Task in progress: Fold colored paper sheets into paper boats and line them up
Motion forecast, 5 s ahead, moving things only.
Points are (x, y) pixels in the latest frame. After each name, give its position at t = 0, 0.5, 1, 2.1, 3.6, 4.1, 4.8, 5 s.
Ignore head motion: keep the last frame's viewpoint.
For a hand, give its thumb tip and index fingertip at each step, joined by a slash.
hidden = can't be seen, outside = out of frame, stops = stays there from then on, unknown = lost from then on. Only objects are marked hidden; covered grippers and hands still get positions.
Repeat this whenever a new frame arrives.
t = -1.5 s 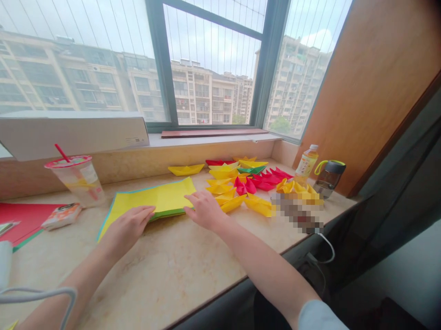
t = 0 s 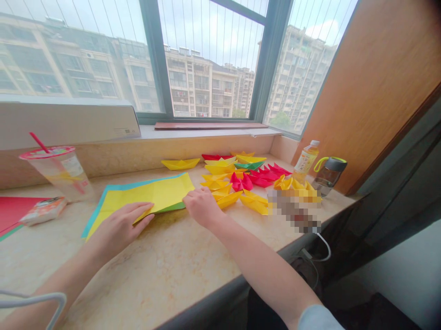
creased yellow paper sheet: (145, 198) (137, 199) (138, 199) (161, 215) (161, 217) (160, 214) (172, 223) (168, 211)
left hand: (153, 215)/(155, 207) (142, 211)/(149, 207) (142, 210)/(150, 202) (132, 205)/(136, 199) (131, 207)/(126, 190) (124, 203)/(116, 185) (161, 270)/(167, 206) (162, 256)/(155, 196)
right hand: (189, 203)/(189, 207) (188, 196)/(188, 183) unknown

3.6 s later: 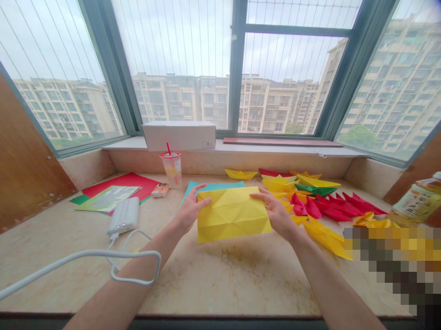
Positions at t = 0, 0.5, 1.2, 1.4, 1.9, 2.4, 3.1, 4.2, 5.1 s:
creased yellow paper sheet: (233, 214) (232, 211) (244, 222) (243, 211) (239, 202) (237, 197) (239, 199) (230, 211) (240, 197)
left hand: (214, 199)/(208, 185) (210, 194)/(205, 180) (230, 259)/(237, 206) (232, 247)/(230, 195) (223, 205)/(219, 186) (212, 202)/(221, 194) (217, 209)/(228, 202) (224, 223)/(232, 207) (213, 206)/(224, 193)
right hand: (254, 209)/(251, 197) (257, 199)/(256, 191) (255, 205)/(247, 199) (266, 199)/(246, 196) (251, 226)/(240, 202) (262, 196)/(265, 179) (263, 196)/(265, 183) (236, 235)/(230, 209) (261, 195)/(268, 184)

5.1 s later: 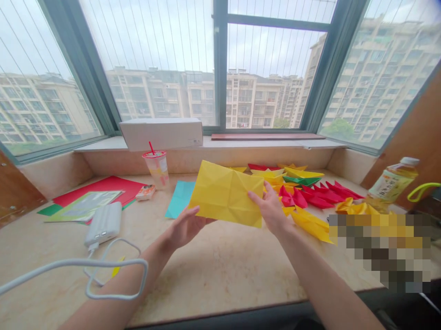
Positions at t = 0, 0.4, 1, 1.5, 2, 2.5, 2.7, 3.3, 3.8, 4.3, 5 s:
creased yellow paper sheet: (228, 194) (222, 205) (221, 205) (223, 207) (227, 215) (224, 214) (224, 219) (230, 213) (228, 213) (229, 217) (222, 221)
left hand: (200, 206)/(212, 191) (207, 199)/(206, 187) (204, 197)/(203, 189) (203, 200)/(207, 193) (208, 206)/(214, 201) (207, 204)/(211, 190) (212, 212)/(219, 195) (210, 213)/(218, 194) (197, 198)/(213, 192) (213, 221)/(222, 200) (215, 214)/(221, 201)
right hand: (249, 191)/(255, 179) (243, 196)/(244, 188) (244, 195)/(239, 189) (244, 195)/(241, 188) (244, 198)/(238, 195) (240, 200)/(238, 194) (238, 206)/(231, 198) (246, 195)/(242, 194) (249, 192)/(244, 190) (243, 198)/(241, 195) (232, 215)/(224, 208)

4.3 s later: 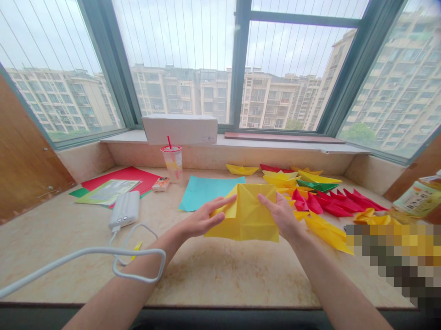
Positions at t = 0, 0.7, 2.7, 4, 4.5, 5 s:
creased yellow paper sheet: (243, 214) (235, 218) (245, 186) (222, 186) (228, 187) (221, 185)
right hand: (258, 196)/(255, 193) (245, 213)/(236, 205) (248, 204)/(253, 183) (244, 209)/(237, 192) (239, 214)/(233, 199) (238, 211)/(230, 198)

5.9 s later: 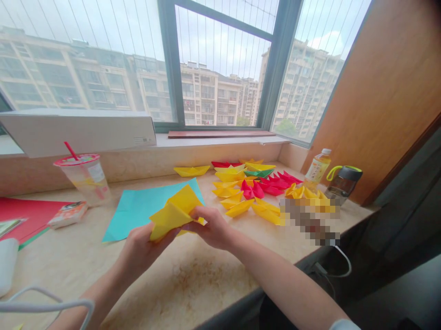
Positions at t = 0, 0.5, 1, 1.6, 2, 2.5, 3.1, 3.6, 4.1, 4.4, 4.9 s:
creased yellow paper sheet: (176, 212) (182, 207) (158, 214) (156, 222) (156, 225) (158, 220) (165, 230) (163, 222) (168, 213) (166, 206) (175, 196)
left hand: (174, 229)/(167, 234) (189, 230)/(168, 196) (160, 215)/(167, 202) (156, 228)/(169, 214) (164, 231)/(174, 212) (170, 242)/(178, 213) (179, 256)/(195, 228) (168, 241)/(187, 220) (152, 216)/(163, 204) (137, 210)/(136, 195) (140, 218)/(133, 195)
right hand: (181, 226)/(186, 227) (183, 224)/(179, 223) (181, 242)/(164, 242) (177, 244)/(162, 235) (179, 239)/(165, 233) (180, 239)/(164, 238) (170, 258)/(155, 236) (183, 246)/(158, 230) (190, 231)/(164, 226) (192, 220)/(184, 213) (204, 200)/(202, 199)

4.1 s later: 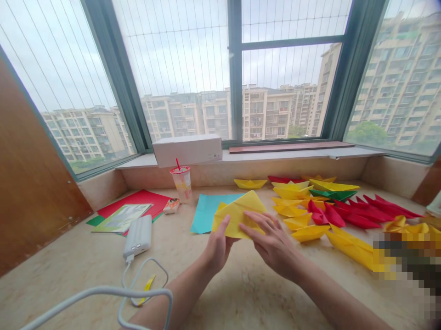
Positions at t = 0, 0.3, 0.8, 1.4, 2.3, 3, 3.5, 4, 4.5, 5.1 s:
creased yellow paper sheet: (240, 215) (240, 209) (248, 201) (253, 204) (253, 208) (253, 218) (255, 223) (253, 224) (252, 222) (248, 230)
left hand: (231, 215)/(235, 207) (221, 208)/(217, 196) (224, 215)/(217, 196) (237, 216)/(230, 208) (237, 218)/(240, 225) (243, 233)/(239, 205) (244, 232)/(253, 226) (240, 229)/(250, 224) (236, 230)/(247, 223) (249, 236)/(247, 224)
right hand: (259, 237)/(239, 227) (262, 228)/(254, 219) (276, 211)/(271, 209) (281, 206)/(285, 197) (282, 206)/(276, 206) (282, 207)/(291, 198) (276, 214)/(281, 199) (277, 215)/(280, 212) (275, 215)/(274, 214) (277, 214)/(274, 211)

